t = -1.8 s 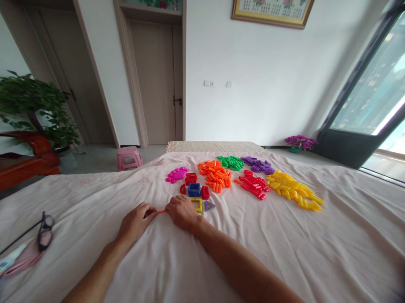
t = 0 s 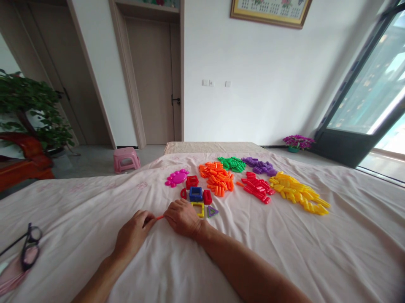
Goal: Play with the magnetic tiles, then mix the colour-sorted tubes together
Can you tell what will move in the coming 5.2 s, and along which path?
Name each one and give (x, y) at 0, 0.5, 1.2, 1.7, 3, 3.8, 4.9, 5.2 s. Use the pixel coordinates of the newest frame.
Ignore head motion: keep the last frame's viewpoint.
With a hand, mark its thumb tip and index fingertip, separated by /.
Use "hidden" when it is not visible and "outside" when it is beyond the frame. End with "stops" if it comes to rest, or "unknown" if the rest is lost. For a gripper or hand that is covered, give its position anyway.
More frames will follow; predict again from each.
thin orange stick: (159, 218) (160, 217) (159, 217) (158, 218) (157, 217) (152, 204) (146, 203) (146, 203)
thin orange stick: (159, 219) (160, 217) (159, 218) (158, 219) (157, 218) (152, 205) (146, 204) (146, 204)
stack of blue square magnetic tiles: (196, 194) (196, 194) (196, 194) (196, 194) (196, 194) (194, 194) (167, 207) (165, 207)
red square magnetic tiles: (192, 181) (192, 181) (192, 181) (192, 181) (192, 181) (192, 181) (190, 182) (174, 190)
left hand: (154, 219)/(153, 222) (155, 219)/(153, 222) (154, 219)/(153, 222) (150, 221)/(150, 224) (150, 220)/(150, 224) (140, 212)/(140, 215) (169, 229)/(170, 205) (151, 219)/(161, 210)
right hand: (166, 217)/(168, 219) (166, 218)/(168, 219) (166, 218)/(168, 220) (165, 218)/(167, 220) (165, 218)/(168, 221) (195, 189)/(198, 180) (193, 180)/(195, 173) (174, 196)/(173, 184)

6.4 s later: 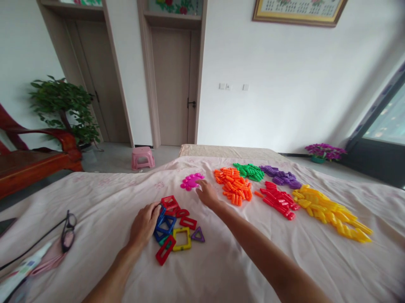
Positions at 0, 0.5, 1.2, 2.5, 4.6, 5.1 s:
pink paw-shaped toy plate: (192, 181) (190, 182) (196, 189) (241, 182) (286, 188) (312, 188)
pile of orange tubes: (234, 185) (234, 185) (234, 185) (225, 202) stops
pile of yellow tubes: (330, 212) (330, 212) (330, 212) (330, 212) (290, 210) (261, 221)
right hand: (197, 189)/(194, 183) (183, 197)/(183, 187) (189, 205)/(193, 190) (252, 187)/(248, 185) (301, 197)/(296, 193) (325, 198)/(319, 195)

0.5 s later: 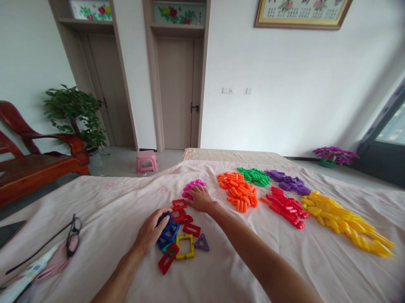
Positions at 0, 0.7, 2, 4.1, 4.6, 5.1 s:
pink paw-shaped toy plate: (193, 187) (199, 194) (245, 188) (294, 194) (321, 195) (303, 216)
stack of blue square magnetic tiles: (168, 231) (167, 232) (167, 233) hidden hidden (178, 226)
pile of orange tubes: (239, 190) (239, 190) (229, 209) (226, 207) stops
pile of yellow tubes: (344, 221) (344, 221) (344, 221) (298, 218) (267, 230) (268, 229)
right hand: (186, 202)/(187, 192) (192, 211)/(196, 195) (257, 193)/(253, 191) (310, 205)/(304, 200) (336, 206)/(330, 202) (311, 228)/(306, 219)

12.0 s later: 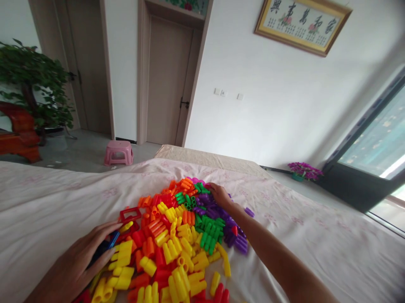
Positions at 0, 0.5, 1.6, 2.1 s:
pink paw-shaped toy plate: (199, 183) (161, 200) (197, 215) (169, 213)
stack of blue square magnetic tiles: (108, 244) (105, 241) (77, 262) (65, 260)
pile of orange tubes: (157, 217) (136, 223) (134, 216) (128, 206)
pile of red tubes: (158, 265) (158, 265) outside outside
pile of yellow tubes: (174, 257) (174, 257) outside outside
pile of green tubes: (206, 226) (156, 227) (159, 229) (138, 233)
pile of purple tubes: (220, 217) (195, 228) (170, 239) (161, 237)
left hand: (111, 248)/(120, 226) (108, 245)/(114, 220) outside/(126, 264) (115, 280)/(120, 239)
right hand: (209, 189)/(205, 189) (179, 211)/(173, 205) (210, 231)/(208, 228) (176, 233)/(174, 234)

